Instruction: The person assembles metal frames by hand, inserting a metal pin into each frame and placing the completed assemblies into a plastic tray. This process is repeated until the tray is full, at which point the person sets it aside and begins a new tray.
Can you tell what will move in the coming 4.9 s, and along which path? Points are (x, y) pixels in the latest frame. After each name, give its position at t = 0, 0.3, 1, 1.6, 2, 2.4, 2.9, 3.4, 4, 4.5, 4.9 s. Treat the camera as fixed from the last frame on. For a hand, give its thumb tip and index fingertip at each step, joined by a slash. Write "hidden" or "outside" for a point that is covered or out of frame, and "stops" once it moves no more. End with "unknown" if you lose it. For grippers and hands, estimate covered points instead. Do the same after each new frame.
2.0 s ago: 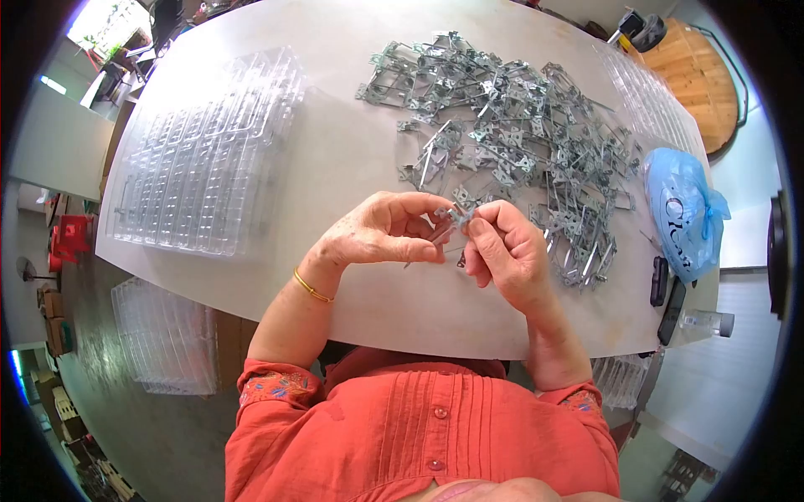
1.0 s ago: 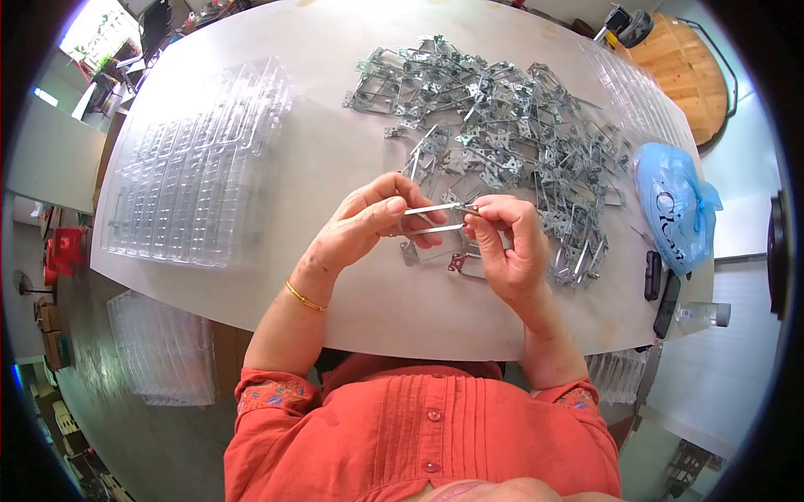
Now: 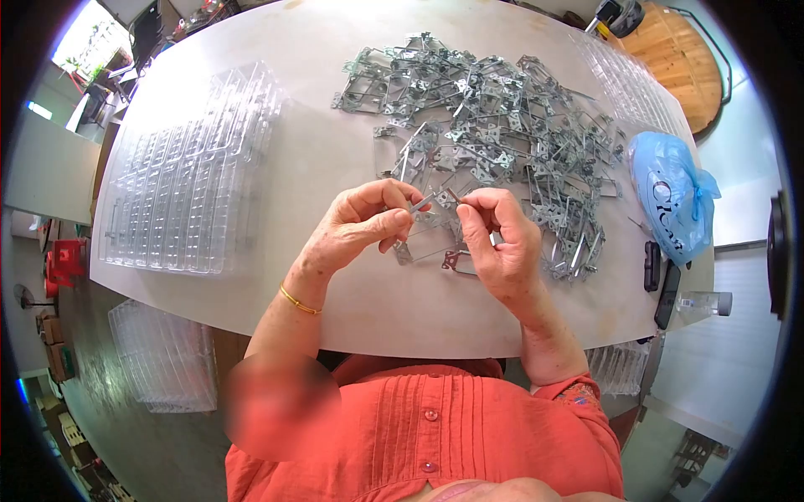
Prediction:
rectangular metal frame: (425, 207) (431, 212) (433, 229) (413, 209) (415, 208) (426, 214) (423, 257) (409, 224) (422, 226) (427, 225) (430, 227)
thin metal pin tool: (457, 200) (453, 199) (495, 188) (456, 198) (453, 200) (459, 206) (462, 223) (455, 212) (463, 210) (469, 208) (474, 206)
left hand: (408, 211)/(407, 222) (417, 221)/(412, 229) (416, 238)/(406, 247) (394, 205)/(393, 219) (394, 208)/(394, 221) (408, 222)/(401, 235) (413, 253)/(402, 261) (398, 212)/(400, 226) (414, 236)/(412, 242) (419, 238)/(413, 236) (417, 233)/(420, 228)
right hand: (466, 210)/(472, 204) (466, 209)/(464, 198) (492, 196)/(487, 203) (462, 214)/(459, 208) (460, 216)/(458, 211) (466, 208)/(457, 199) (476, 203)/(473, 213) (467, 223)/(479, 217) (458, 220)/(456, 225) (479, 205)/(475, 202) (476, 214)/(468, 209)

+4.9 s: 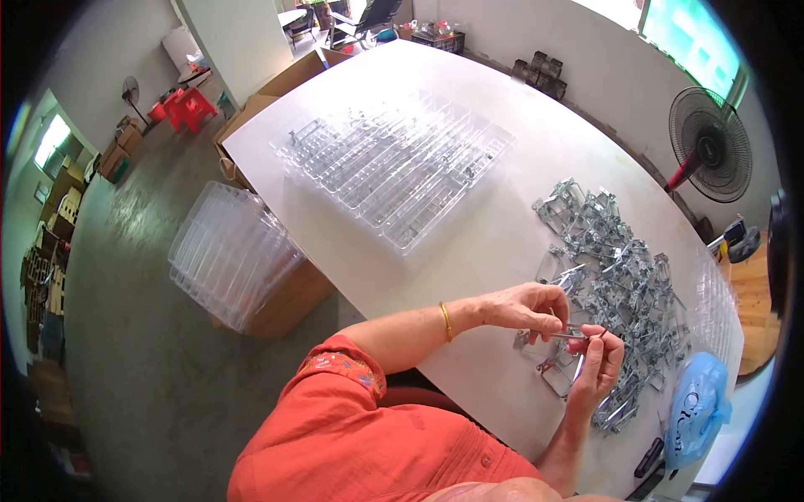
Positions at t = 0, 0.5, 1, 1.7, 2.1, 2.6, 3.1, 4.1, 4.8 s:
rectangular metal frame: (568, 333) (567, 334) (587, 312) (340, 89) (354, 87) (358, 91) hidden hidden hidden
rectangular metal frame: (538, 347) (538, 347) (538, 347) (538, 347) (538, 347) (538, 347) (538, 347) (558, 351) hidden
left hand: (563, 331)/(558, 329) (563, 320)/(563, 323) (570, 305)/(569, 310) (332, 89)/(330, 95) (341, 84)/(339, 86) (341, 88)/(339, 87) (382, 52)/(378, 51) (564, 349)/(561, 343) (565, 373)/(574, 363)
right hand: (598, 341)/(594, 335) (600, 351)/(600, 347) (581, 359)/(585, 357) (442, 385)/(446, 379) (438, 381)/(438, 371) (438, 382)/(438, 370) (444, 382)/(446, 373) (457, 413)/(458, 404) (458, 420)/(469, 408)

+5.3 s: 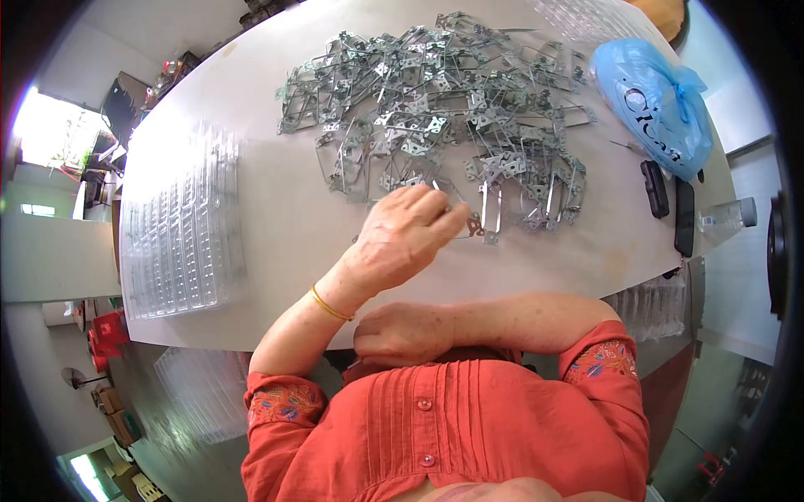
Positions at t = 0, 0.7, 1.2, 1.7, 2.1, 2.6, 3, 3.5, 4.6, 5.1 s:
rectangular metal frame: (448, 216) (371, 165) (368, 193) (386, 188) (385, 192) (391, 207) (392, 211) (352, 174) (352, 201) (356, 196)
thin metal pin tool: hidden (351, 261) (368, 232) (388, 199) (389, 199) (401, 207) (401, 204) (437, 156) (392, 140) (375, 172)
left hand: (437, 224)/(462, 211) (341, 164)/(341, 165) (350, 179)/(350, 179) (359, 194)/(355, 191) (360, 202)/(354, 200) (365, 212)/(358, 213) (364, 216)/(356, 217) (325, 181)/(322, 176) (323, 188)/(345, 207) (336, 196)/(348, 193)
right hand: (374, 366)/(378, 351) (369, 300)/(370, 294) (371, 240)/(373, 233) (390, 220)/(389, 218) (393, 218)/(396, 217) (404, 226)/(408, 226) (403, 225)/(409, 222) (444, 165)/(436, 176) (396, 158)/(396, 154) (387, 189)/(388, 184)

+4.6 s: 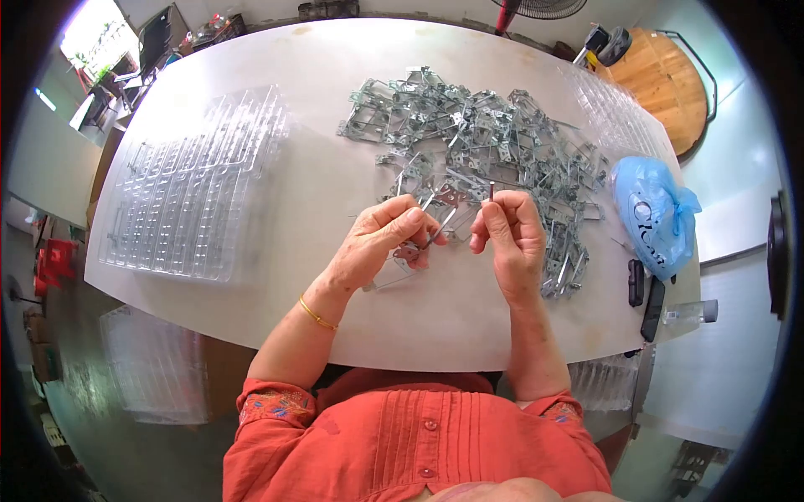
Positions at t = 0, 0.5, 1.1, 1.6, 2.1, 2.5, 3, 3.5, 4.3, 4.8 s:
rectangular metal frame: (425, 228) (432, 223) (429, 228) (440, 256) (412, 224) (424, 222) (432, 227) (441, 253) (439, 234) (426, 211)
thin metal pin tool: (491, 192) (463, 212) (459, 214) (469, 247) (467, 207) (454, 216) (455, 217) (475, 235) (459, 230) (463, 224)
left hand: (418, 208)/(424, 232) (428, 220)/(428, 221) (434, 240)/(434, 216) (432, 269)/(442, 252) (406, 213)/(424, 209) (411, 216)/(426, 210) (425, 235)/(431, 224) (431, 253)/(443, 248) (434, 247)/(447, 229) (425, 235)/(429, 191)
right hand: (489, 208)/(488, 204) (468, 230)/(470, 226) (469, 222)/(461, 217) (473, 222)/(471, 235) (473, 220)/(468, 219) (461, 230)/(459, 228) (463, 224)/(458, 222) (484, 212)/(477, 224) (462, 233)/(473, 233) (474, 224)/(477, 230)

